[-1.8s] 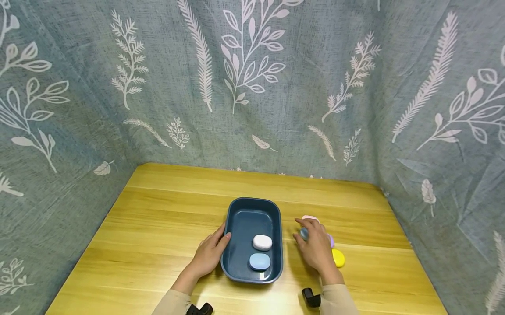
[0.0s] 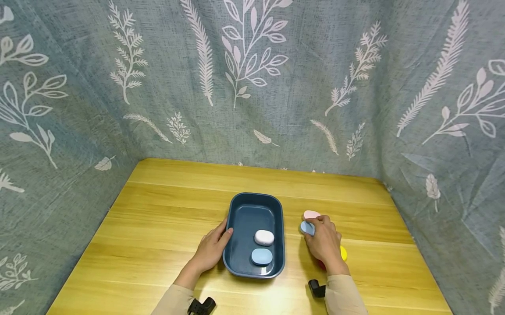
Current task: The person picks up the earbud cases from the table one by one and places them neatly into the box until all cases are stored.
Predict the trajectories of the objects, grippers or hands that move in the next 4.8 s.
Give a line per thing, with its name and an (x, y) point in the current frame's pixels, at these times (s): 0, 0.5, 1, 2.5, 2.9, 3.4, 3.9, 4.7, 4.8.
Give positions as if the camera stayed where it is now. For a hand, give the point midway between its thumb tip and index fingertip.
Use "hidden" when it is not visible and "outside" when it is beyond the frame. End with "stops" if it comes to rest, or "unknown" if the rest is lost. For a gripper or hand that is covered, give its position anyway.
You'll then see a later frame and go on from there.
light blue oval earbud case: (308, 228) (306, 229) (305, 229) (301, 220) (298, 219) (295, 216) (288, 215) (278, 217) (278, 217)
right hand: (310, 224) (307, 224) (306, 225) (301, 216) (299, 215) (295, 212) (289, 211) (281, 214) (280, 214)

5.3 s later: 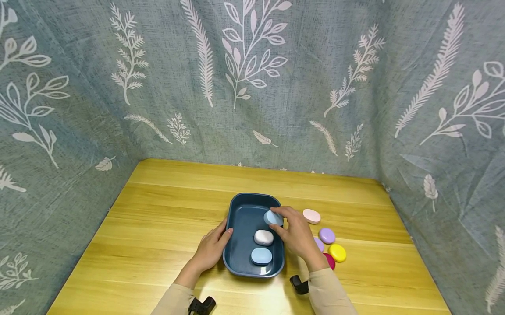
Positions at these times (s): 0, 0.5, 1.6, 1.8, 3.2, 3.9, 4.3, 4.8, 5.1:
right hand: (276, 215) (274, 216) (269, 216) stops

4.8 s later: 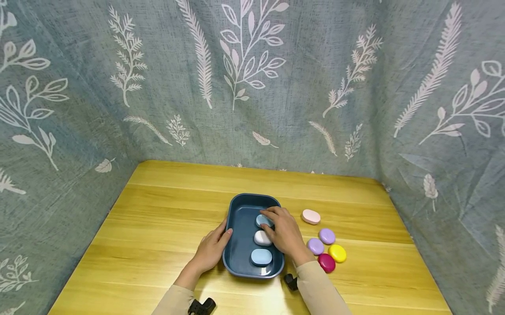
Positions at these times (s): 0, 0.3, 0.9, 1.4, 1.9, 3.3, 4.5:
right hand: (266, 216) (268, 216) (272, 216) (277, 216) (285, 217) (302, 228) (312, 238)

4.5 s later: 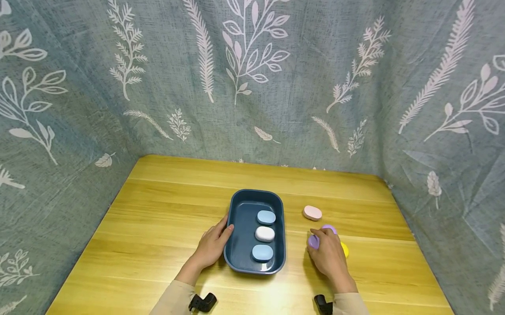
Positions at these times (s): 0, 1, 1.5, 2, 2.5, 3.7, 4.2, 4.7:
round purple earbud case: (315, 242) (311, 240) (307, 238) (304, 236) (298, 234) (278, 238) (270, 239) (265, 238)
right hand: (314, 235) (310, 234) (307, 232) (304, 229) (299, 228) (277, 232) (270, 233) (265, 234)

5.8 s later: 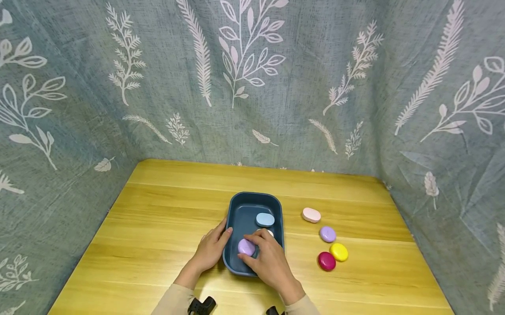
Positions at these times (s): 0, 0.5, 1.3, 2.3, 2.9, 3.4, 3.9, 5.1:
round purple earbud case: (246, 247) (244, 248) (241, 251) (239, 254) stops
right hand: (247, 243) (245, 244) (242, 246) (243, 248) (243, 249) (242, 249) (241, 247) (266, 236)

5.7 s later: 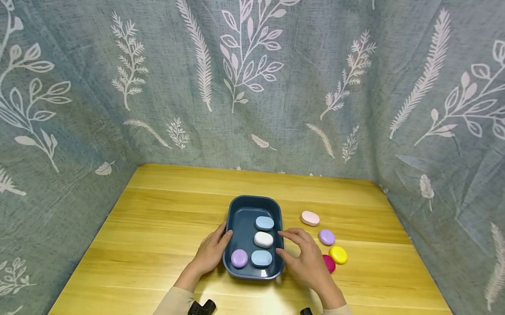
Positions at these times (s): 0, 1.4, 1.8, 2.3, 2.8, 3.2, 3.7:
right hand: (282, 239) (308, 243) (314, 245) (321, 248) (324, 252) (323, 255) (321, 256)

